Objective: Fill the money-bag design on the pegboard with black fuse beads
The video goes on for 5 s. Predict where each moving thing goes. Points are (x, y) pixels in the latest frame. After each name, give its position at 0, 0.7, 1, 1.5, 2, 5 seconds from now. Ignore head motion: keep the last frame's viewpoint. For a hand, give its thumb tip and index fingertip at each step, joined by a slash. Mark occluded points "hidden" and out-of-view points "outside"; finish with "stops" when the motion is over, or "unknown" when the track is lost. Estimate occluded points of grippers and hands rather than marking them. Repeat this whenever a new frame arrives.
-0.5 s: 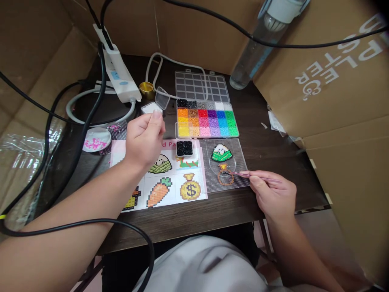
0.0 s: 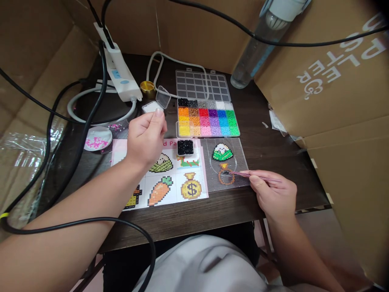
pink tweezers: (256, 177) (259, 172) (236, 129) (209, 139) (209, 139) (257, 176)
left hand: (166, 109)/(163, 134) (163, 113)/(153, 138) (161, 117)/(150, 141) stops
right hand: (248, 175)/(248, 173) (253, 171)/(252, 168) (226, 131)/(226, 130) (200, 140)/(197, 140) (200, 140)/(197, 140) (249, 175)/(246, 172)

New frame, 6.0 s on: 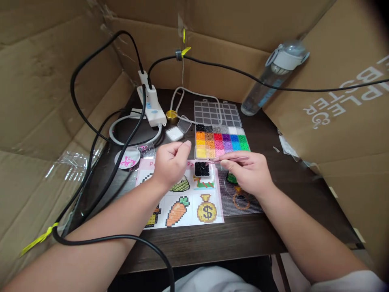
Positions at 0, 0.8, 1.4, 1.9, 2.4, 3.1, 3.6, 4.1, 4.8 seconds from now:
pink tweezers: (229, 161) (229, 162) (230, 161) (284, 198) (276, 203) (276, 203) (277, 202) (280, 198) (297, 199)
left hand: (189, 143)/(177, 162) (190, 143)/(179, 163) (190, 143)/(179, 163) (191, 142)/(179, 162) (190, 142)/(178, 161) (191, 142)/(179, 162) (193, 142)/(180, 162) (197, 149)/(176, 160) (196, 149)/(175, 159)
right hand: (221, 160)/(218, 160) (217, 163)/(214, 163) (222, 161)/(220, 160) (278, 196)/(278, 193) (268, 202)/(266, 198) (270, 202)/(268, 198) (274, 202)/(273, 199) (276, 199)/(276, 196) (302, 198)/(292, 192)

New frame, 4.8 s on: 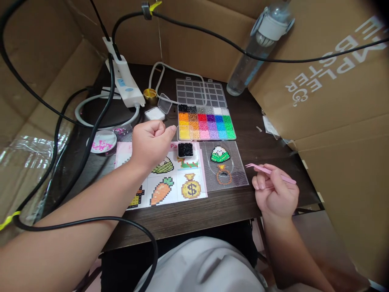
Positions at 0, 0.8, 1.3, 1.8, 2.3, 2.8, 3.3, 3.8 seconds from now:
pink tweezers: (270, 172) (257, 115) (257, 119) (250, 121) (243, 124) (242, 124) (246, 120) (242, 119)
right hand: (274, 170)/(267, 166) (257, 110)/(250, 110) (256, 114)/(251, 112) (245, 118)/(245, 114) (238, 121)/(235, 117) (239, 122)/(243, 121) (248, 115)/(244, 116) (246, 115)/(240, 116)

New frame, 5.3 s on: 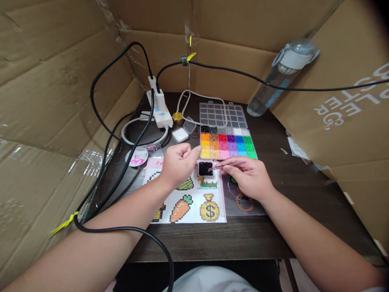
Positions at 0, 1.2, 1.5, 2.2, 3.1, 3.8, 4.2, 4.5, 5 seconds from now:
pink tweezers: (230, 165) (243, 156) (238, 160) (230, 164) (232, 162) (285, 203) (279, 204) stops
right hand: (222, 166)/(220, 167) (242, 156)/(241, 155) (233, 160)/(233, 160) (222, 164)/(222, 165) (227, 162)/(226, 162) (284, 203)/(285, 200) (276, 205)/(275, 202) stops

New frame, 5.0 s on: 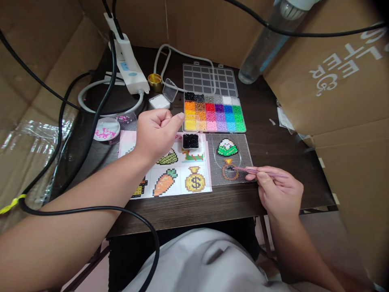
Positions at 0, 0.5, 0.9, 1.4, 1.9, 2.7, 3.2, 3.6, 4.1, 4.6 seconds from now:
pink tweezers: (260, 172) (260, 171) (260, 171) (271, 161) (244, 108) (233, 117) (213, 133) stops
right hand: (257, 172)/(257, 169) (255, 172)/(254, 169) (256, 172)/(256, 169) (271, 160)/(271, 157) (252, 101)/(242, 103) (227, 117)/(227, 116) (202, 136)/(199, 136) (202, 139)/(197, 139) (200, 139)/(197, 139) (204, 136)/(201, 136)

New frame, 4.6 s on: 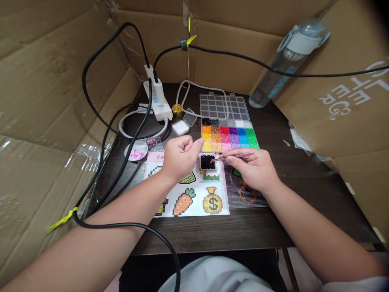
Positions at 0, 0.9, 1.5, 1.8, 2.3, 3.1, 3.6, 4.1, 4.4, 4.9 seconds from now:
pink tweezers: (232, 157) (279, 186) stops
right hand: (224, 157)/(222, 158) (276, 189)/(274, 188) (272, 189)/(270, 188) (271, 189)/(270, 188) (272, 189)/(271, 187) (272, 190)/(270, 187) (273, 190)/(270, 189) (273, 190)/(270, 189) (271, 191)/(269, 190) (271, 188)/(269, 187)

